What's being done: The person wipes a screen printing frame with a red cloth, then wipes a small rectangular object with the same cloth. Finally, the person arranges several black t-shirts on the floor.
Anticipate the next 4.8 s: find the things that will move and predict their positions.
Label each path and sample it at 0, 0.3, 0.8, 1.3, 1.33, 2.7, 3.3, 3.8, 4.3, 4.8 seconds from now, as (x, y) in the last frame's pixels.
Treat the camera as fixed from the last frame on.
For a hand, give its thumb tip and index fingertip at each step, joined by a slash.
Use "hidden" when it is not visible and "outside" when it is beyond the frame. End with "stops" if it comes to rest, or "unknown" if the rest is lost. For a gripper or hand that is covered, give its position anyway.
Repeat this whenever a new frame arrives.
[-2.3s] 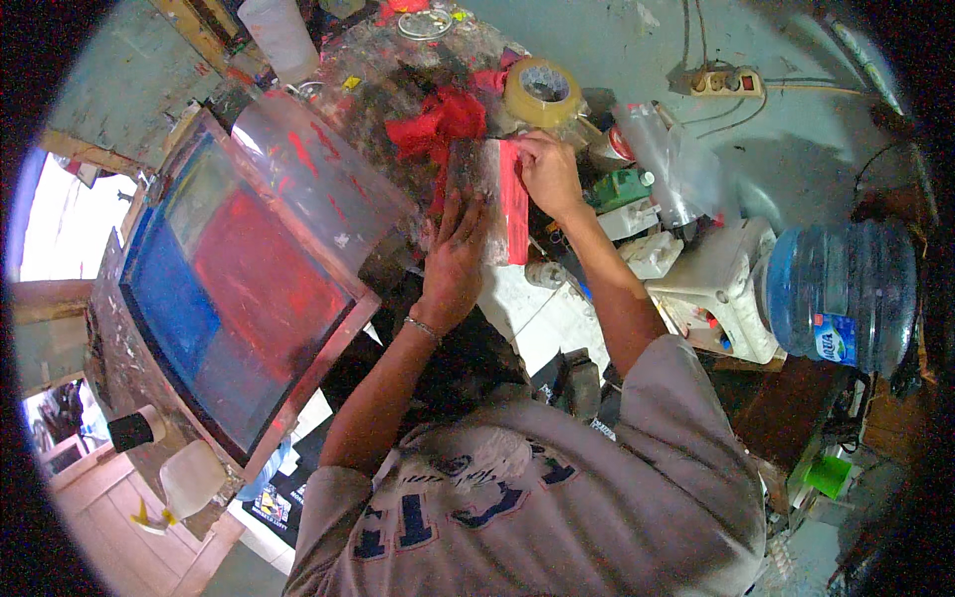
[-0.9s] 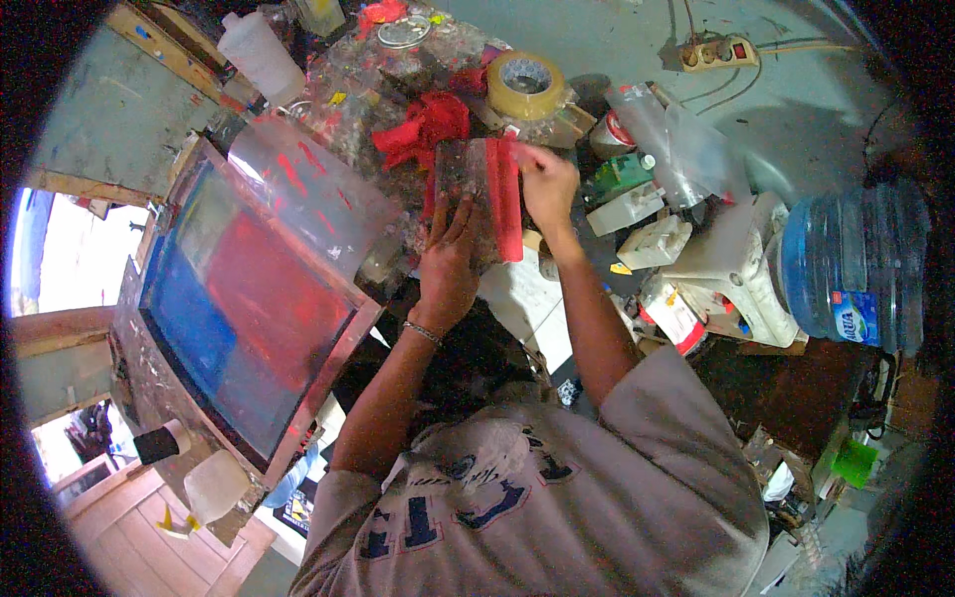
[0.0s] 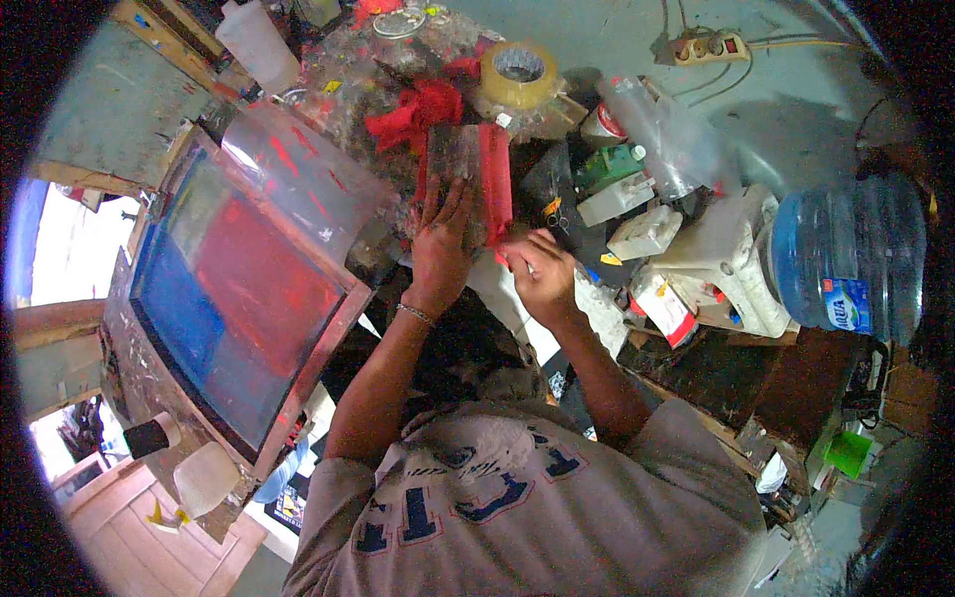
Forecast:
red-stained wooden squeegee: (469, 182) (470, 172) (508, 198) (491, 205) stops
small red cloth scrap: (507, 251) (563, 248) (623, 217) (562, 173) (558, 170) (532, 190) (517, 230) (518, 251) (518, 167) (519, 248)
left hand: (463, 235)/(470, 189) (450, 223)/(464, 180) (485, 151)/(479, 138) (480, 147)/(467, 150) (481, 147)/(467, 151) (477, 144)/(462, 150) (483, 145)/(465, 148) stops
right hand: (513, 253)/(506, 250) (572, 245)/(567, 237) (634, 218)/(633, 206) (572, 170)/(573, 157) (567, 167)/(569, 154) (534, 194)/(525, 183) (531, 224)/(520, 215) (531, 251)/(525, 244) (527, 184)/(524, 166) (522, 256)/(521, 242)

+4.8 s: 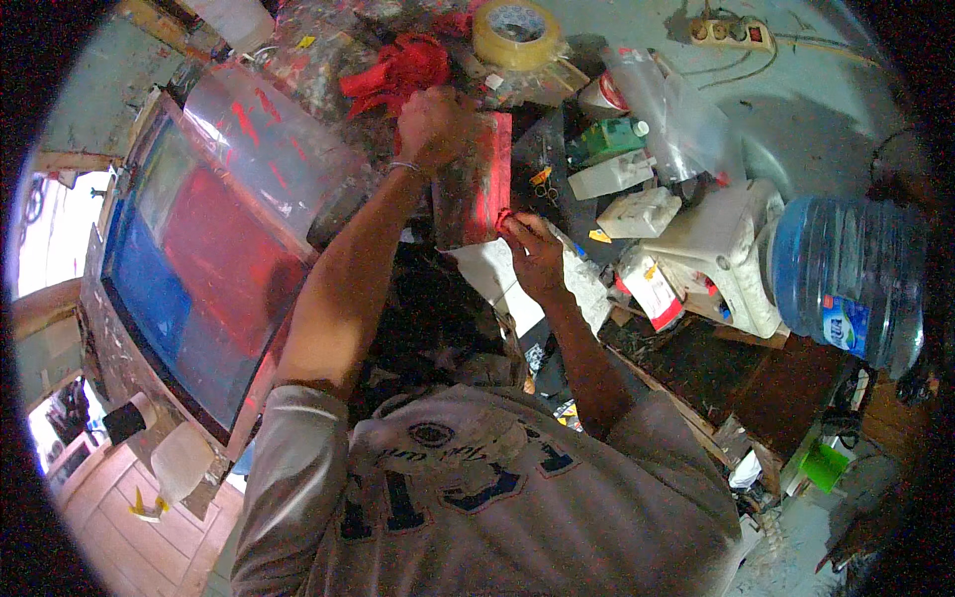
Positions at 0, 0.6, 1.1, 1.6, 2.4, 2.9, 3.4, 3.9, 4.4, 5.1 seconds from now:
red-stained wooden squeegee: (473, 179) (476, 181) (489, 180) (492, 177) (486, 177) (476, 183) (465, 177) (471, 180) stops
small red cloth scrap: (504, 221) (511, 168) (482, 16) (470, 10) (450, 2) stops
larger red cloth: (398, 73) (398, 73) (398, 73) (398, 73) (575, 82) (489, 151) (486, 187) (495, 153) (497, 160) (506, 105)
left hand: (475, 104)/(457, 107) (474, 112)/(459, 113) (478, 108)/(470, 120) (487, 114)/(483, 121) (472, 107)/(468, 111) (466, 109)/(452, 113) stops
right hand: (508, 230)/(507, 216) (516, 170)/(513, 157) (488, 2)/outside (414, 49)/(406, 19) (586, 91)/(574, 65) (505, 151)/(506, 113) (509, 215)/(505, 199) (492, 166)/(509, 143) (507, 173)/(511, 168) (517, 107)/(516, 94)

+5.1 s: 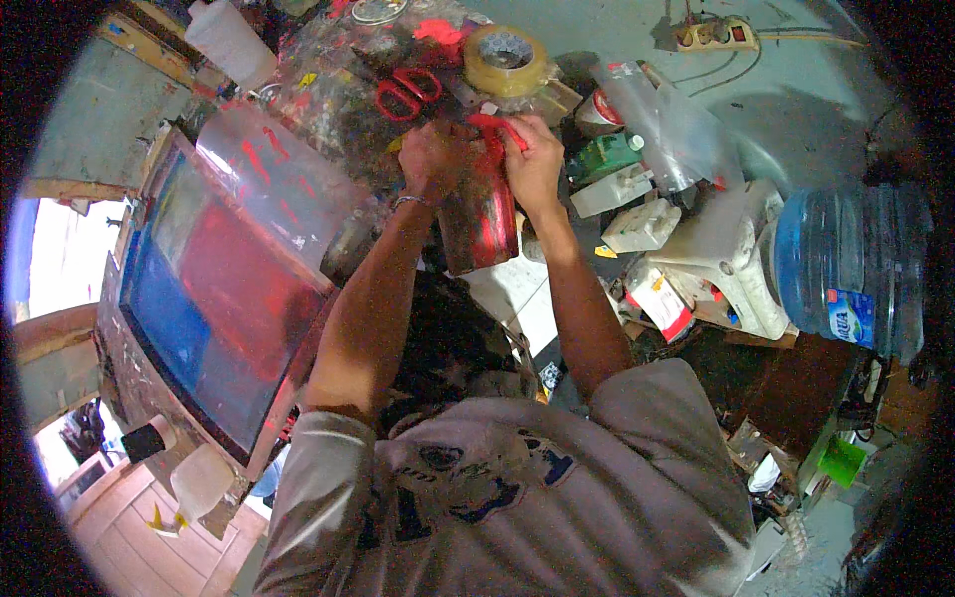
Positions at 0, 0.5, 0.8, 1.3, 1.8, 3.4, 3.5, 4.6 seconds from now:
red-stained wooden squeegee: (477, 204) (473, 204) (475, 204) (473, 207) (476, 200) (477, 212) (477, 212) (477, 161)
larger red cloth: (498, 131) (514, 242) (502, 139) (507, 220) (509, 134) (510, 209) (511, 225) (594, 231)
left hand: (464, 131)/(453, 138) (469, 131)/(451, 138) (462, 132)/(448, 135) (469, 137)/(453, 144) (463, 134)/(448, 132) (469, 137)/(456, 144) (469, 135)/(456, 142) (493, 212)/(509, 220)
right hand: (510, 133)/(508, 120) (525, 243)/(512, 228) (516, 146)/(508, 126) (516, 231)/(513, 209) (525, 151)/(519, 131) (518, 239)/(508, 214) (516, 247)/(507, 224) (602, 250)/(604, 223)

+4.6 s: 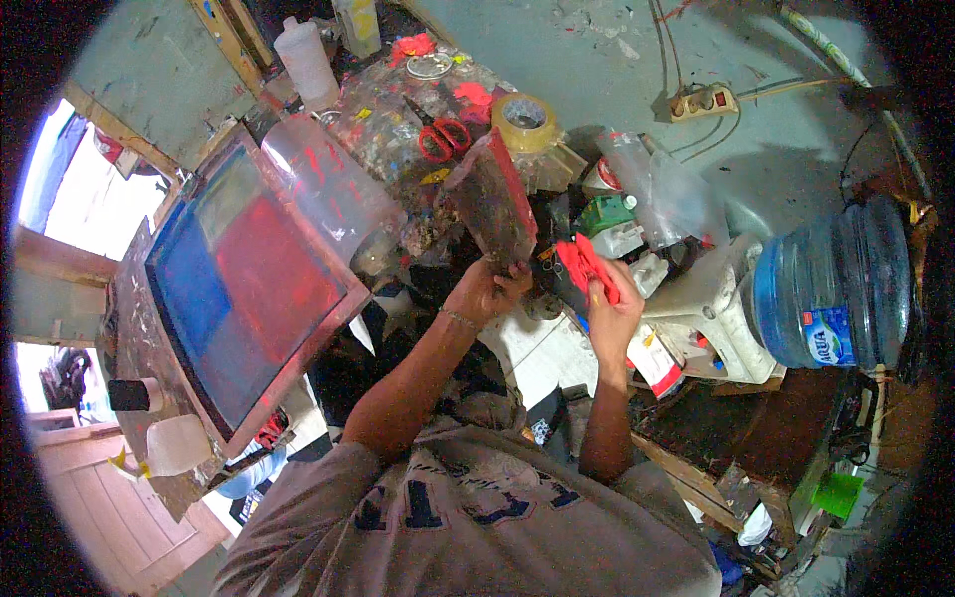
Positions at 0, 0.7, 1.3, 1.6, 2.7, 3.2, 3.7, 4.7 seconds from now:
red-stained wooden squeegee: (494, 201) (470, 220) (492, 199) (490, 197) (492, 194) (491, 198) stops
larger red cloth: (585, 266) (579, 243) (591, 213) (532, 156) (496, 237) (533, 167) (529, 176) (525, 199)
left hand: (502, 246)/(514, 253) (469, 247)/(491, 244) (466, 207)/(457, 199) stops
right hand: (592, 283)/(594, 259) (588, 254)/(586, 232) (593, 224)/(594, 206) (535, 166)/(538, 150) (502, 251)/(498, 229) (547, 164)/(544, 154) (531, 193)/(529, 172) (526, 215)/(522, 199)

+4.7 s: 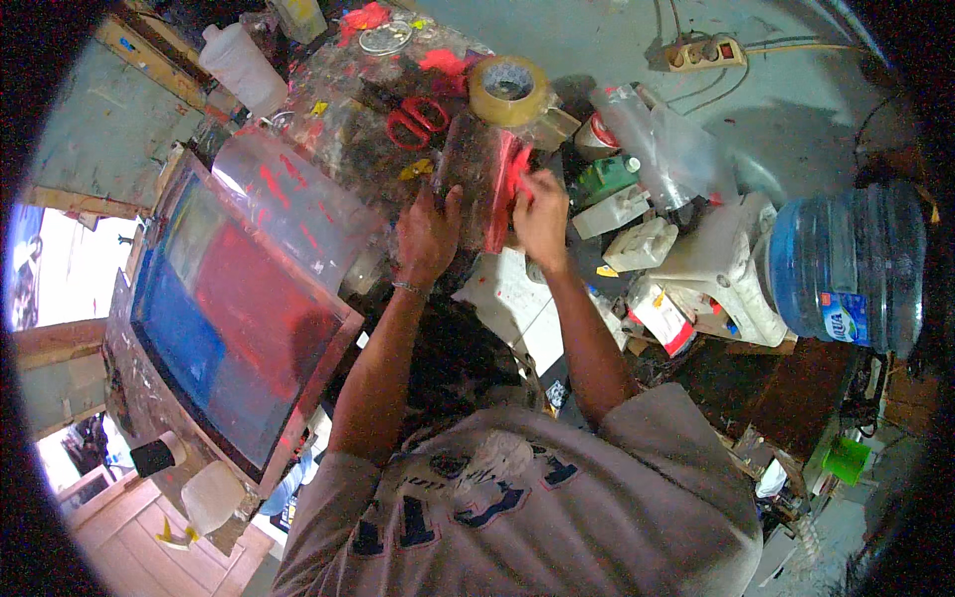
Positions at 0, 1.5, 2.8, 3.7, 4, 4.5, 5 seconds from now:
larger red cloth: (519, 173) (527, 147) (563, 236) (531, 259) (550, 258) (580, 275) (570, 265)
white spray bottle with yellow nozzle: (207, 501) (207, 501) (207, 501) (209, 523) (297, 485) (433, 359) (434, 362)
left hand: (457, 190)/(435, 187) (461, 189)/(438, 189) (421, 333)/(418, 315) (180, 549)/(177, 541) (275, 489)/(244, 450) (463, 282)/(462, 271) (460, 283)/(461, 264)
right hand: (522, 191)/(516, 174) (535, 155)/(532, 142) (568, 231)/(556, 215) (536, 249)/(532, 239) (556, 252)/(553, 242) (586, 265)/(580, 258) (579, 252)/(575, 244)

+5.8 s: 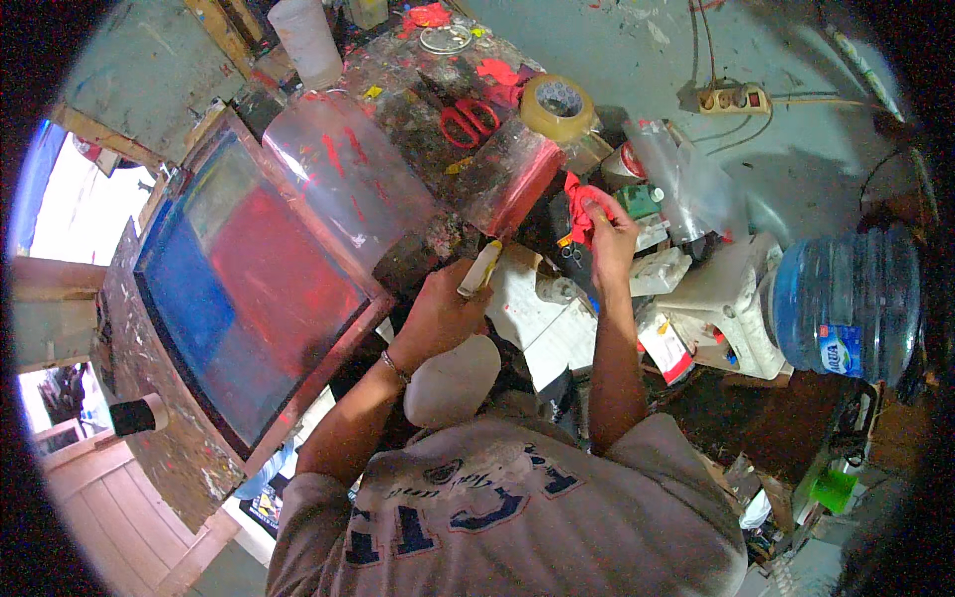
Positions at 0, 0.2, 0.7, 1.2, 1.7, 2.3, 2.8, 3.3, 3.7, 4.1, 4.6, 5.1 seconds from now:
larger red cloth: (582, 207) (580, 207) (596, 211) (633, 250) (622, 230) (590, 167) (557, 158) (557, 157) (519, 235) (520, 231) (544, 198) (553, 183)
white spray bottle with yellow nozzle: (455, 364) (458, 366) (455, 292) (400, 15) (367, 37) (382, 29) stops
left hand: (486, 296)/(489, 279) (490, 297)/(493, 281) (461, 221)/(466, 161) outside outside (489, 207)/(494, 151) (473, 215)/(475, 185) (471, 211)/(474, 184) (475, 217)/(475, 193) (475, 214)/(476, 192) (474, 213)/(476, 188) (469, 215)/(474, 184)
right hand: (585, 200)/(585, 189) (584, 200)/(583, 189) (603, 203)/(602, 190) (639, 240)/(639, 230) (631, 225)/(631, 215) (588, 166)/(593, 155) (547, 174)/(549, 167) (555, 158)/(559, 152) (511, 246)/(513, 234) (517, 238)/(517, 226) (547, 194)/(549, 185) (555, 179)/(560, 172)

